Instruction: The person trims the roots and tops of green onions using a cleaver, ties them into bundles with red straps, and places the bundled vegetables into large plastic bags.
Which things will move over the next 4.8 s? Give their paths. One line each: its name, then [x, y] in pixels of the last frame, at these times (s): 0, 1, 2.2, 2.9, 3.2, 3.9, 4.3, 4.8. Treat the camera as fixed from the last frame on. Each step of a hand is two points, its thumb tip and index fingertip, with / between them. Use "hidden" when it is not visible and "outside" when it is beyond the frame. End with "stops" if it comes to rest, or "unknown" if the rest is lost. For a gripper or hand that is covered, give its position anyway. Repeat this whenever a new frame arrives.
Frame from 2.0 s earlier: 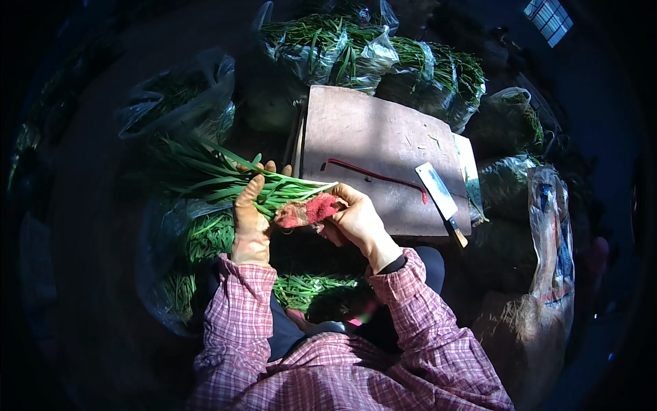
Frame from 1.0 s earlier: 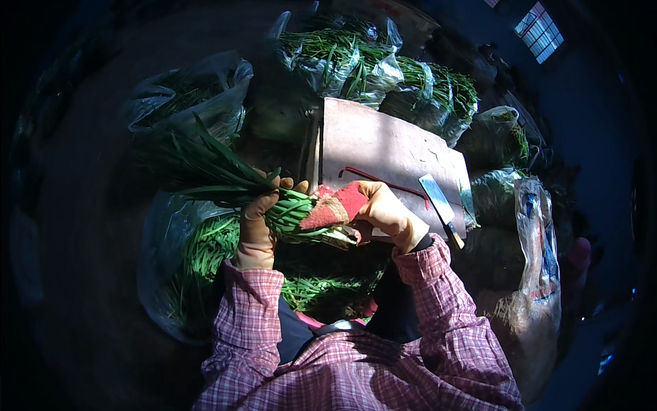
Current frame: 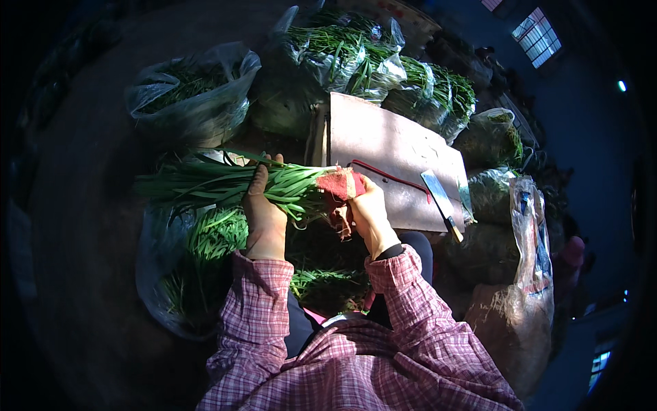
bunch of green onions: [238, 183] [217, 189] [258, 182] [267, 185] [260, 193] [262, 179] [264, 179] [268, 178]
red cloth rag: [340, 193] [406, 185] [356, 214] [376, 202] [361, 235] [297, 242] [334, 236] [330, 240]
left hand: [257, 164]/[251, 153] [232, 181]/[225, 162] [254, 165]/[257, 163] [258, 169]/[263, 155] [240, 178]/[250, 161] [266, 160]/[265, 153] [262, 159]/[263, 149] [269, 158]/[269, 153]
right hand: [345, 179]/[343, 175] [404, 163]/[386, 160] [364, 201]/[362, 194] [378, 194]/[368, 197] [368, 240]/[358, 224] [338, 227]/[335, 210] [349, 224]/[352, 199] [351, 222]/[349, 205]

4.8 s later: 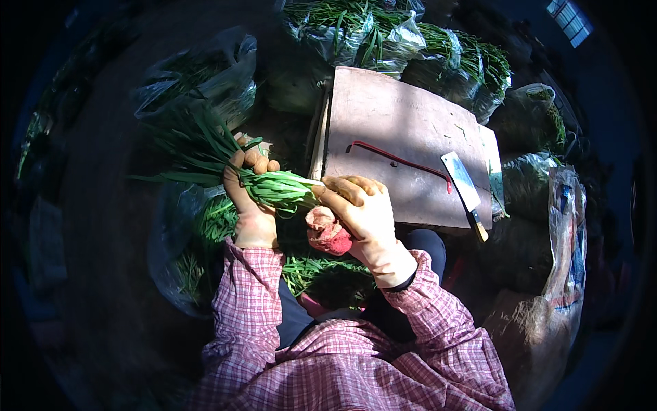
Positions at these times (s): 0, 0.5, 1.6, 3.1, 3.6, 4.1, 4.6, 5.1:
bunch of green onions: [234, 173] [237, 166] [265, 176] [279, 163] [394, 119] [272, 159] [269, 174] [319, 198]
red cloth rag: [327, 230] [316, 208] [431, 191] stops
left hand: [238, 150]/[240, 145] [245, 155]/[253, 138] [265, 160]/[272, 154] [300, 165]/[321, 155] [362, 167]/[374, 158] [324, 181]/[321, 162] [317, 201]/[312, 178] [326, 223]/[352, 210]
right hand: [331, 218]/[326, 198] [311, 201]/[316, 187] [357, 177]/[360, 120] [345, 209]/[332, 190] [379, 164]/[380, 150] [391, 176]/[387, 156] [323, 241]/[326, 223] [342, 246]/[333, 258]

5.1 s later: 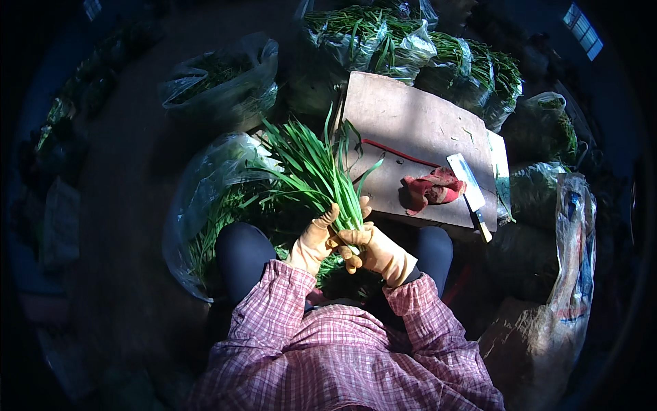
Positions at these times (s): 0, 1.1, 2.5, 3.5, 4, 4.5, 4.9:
bunch of green onions: [326, 185] [312, 187] [322, 181] [335, 181] [339, 179] [338, 174] [326, 181]
single green onion leaf: hidden [321, 285] [343, 315] stops
single green onion leaf: hidden hidden hidden hidden [384, 185] [390, 224] [393, 262]
left hand: [331, 208]/[358, 200] [336, 210]/[339, 201] [339, 210]/[349, 209] [350, 212]/[366, 211] [353, 219]/[359, 213] [350, 224]/[357, 220] [343, 214]/[351, 213]
right hand: [344, 231]/[336, 243] [354, 290]/[350, 287] [374, 181]/[372, 179] [361, 233]/[341, 250] [368, 204]/[370, 201] [354, 205]/[360, 196] [383, 248]/[383, 231]

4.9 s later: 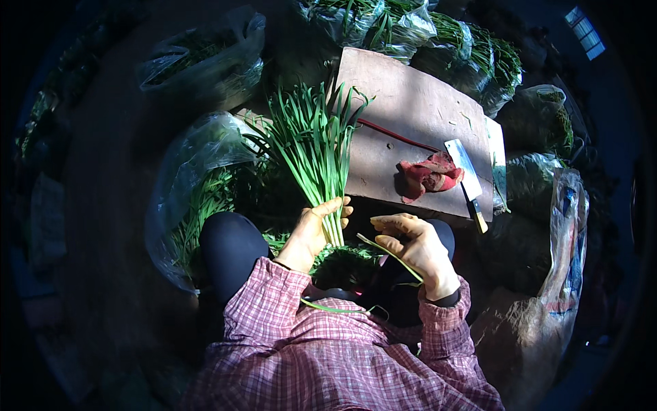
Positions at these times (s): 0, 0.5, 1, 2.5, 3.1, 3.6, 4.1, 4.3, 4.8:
bunch of green onions: [318, 164] [330, 155] [336, 159] [311, 168] [277, 157] [263, 141] [267, 151] [255, 156] [256, 149]
red cloth rag: [430, 176] [430, 176] [430, 176] [430, 176] [364, 195] [326, 203] [363, 185] [397, 191] [460, 188]
left hand: [336, 201]/[345, 199] [347, 207]/[355, 204] [356, 208]/[364, 205] [340, 195]/[345, 177] [331, 169]/[324, 157] [326, 170]/[305, 141] [332, 182]/[323, 161] [318, 176]/[303, 155] [304, 161]/[287, 140]
right hand: [381, 242]/[381, 223] [342, 222]/[339, 220] [341, 233]/[336, 239] [353, 227]/[354, 225] [384, 194]/[380, 178] [345, 197]/[355, 182] [360, 199]/[358, 175] [387, 196]/[387, 177] [396, 190]/[398, 170]

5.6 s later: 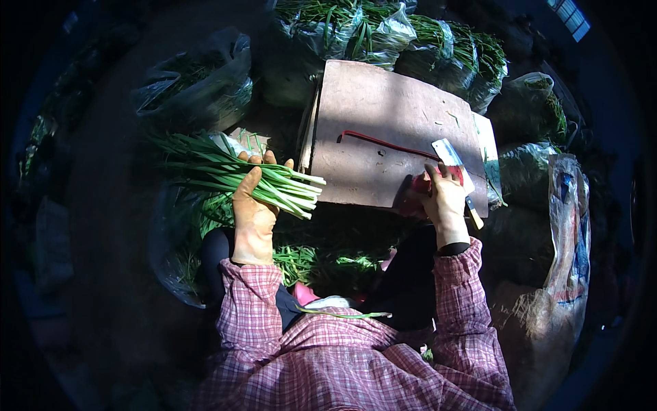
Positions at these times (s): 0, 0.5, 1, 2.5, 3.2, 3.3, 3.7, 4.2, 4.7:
bunch of green onions: [234, 173] [253, 165] [326, 115] [413, 157] [458, 167] [518, 169] [541, 153] [373, 121] [359, 119]
red cloth rag: [421, 191] [343, 223] [441, 185] stops
red tying strap: [390, 145] hidden hidden hidden [301, 28] [381, 58] [395, 141] [403, 151] [317, 133]
left hand: [261, 173]/[245, 156] [296, 179]/[278, 157] [362, 159]/[359, 138] [272, 180]/[271, 177] [277, 77]/[280, 69] [318, 93]/[323, 87] [346, 152]/[353, 142] [342, 149]/[345, 144] [332, 146]/[332, 138]
right hand: [421, 188]/[429, 166] [342, 206]/[343, 199] [342, 197]/[351, 163] [435, 229]/[438, 217] [466, 248]/[464, 240] [498, 248]/[492, 240] [521, 198]/[513, 190] [363, 159]/[365, 165] [388, 164]/[387, 170]

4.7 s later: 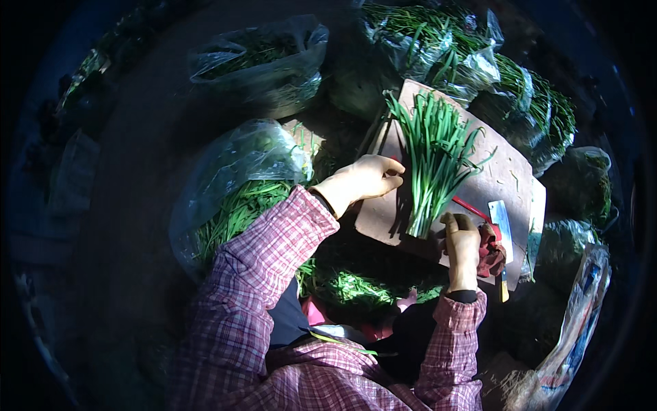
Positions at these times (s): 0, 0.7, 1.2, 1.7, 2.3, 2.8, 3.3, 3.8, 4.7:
clear plastic bag of loose greens: [238, 190] [238, 190] [241, 200] [247, 200] [242, 199] [235, 194] [237, 200] stops
handful of untrimmed green onions: hidden hidden hidden hidden [256, 231] [250, 230] [232, 231] [245, 228] [224, 241]
left hand: [397, 182]/[399, 172] [238, 251]/[218, 240] [225, 245]/[216, 232] [241, 250]/[223, 240] [234, 257]/[227, 251] [245, 261]/[237, 244] [216, 256]/[211, 250] [225, 248]/[222, 244] [221, 279]/[214, 269]
right hand: [445, 216]/[441, 221] [300, 245]/[297, 242] [286, 247]/[285, 243] [287, 251]/[285, 247] [295, 244]/[292, 239] [233, 217]/[226, 208] [229, 232]/[217, 231] [254, 238]/[242, 237] [226, 238]/[224, 234]

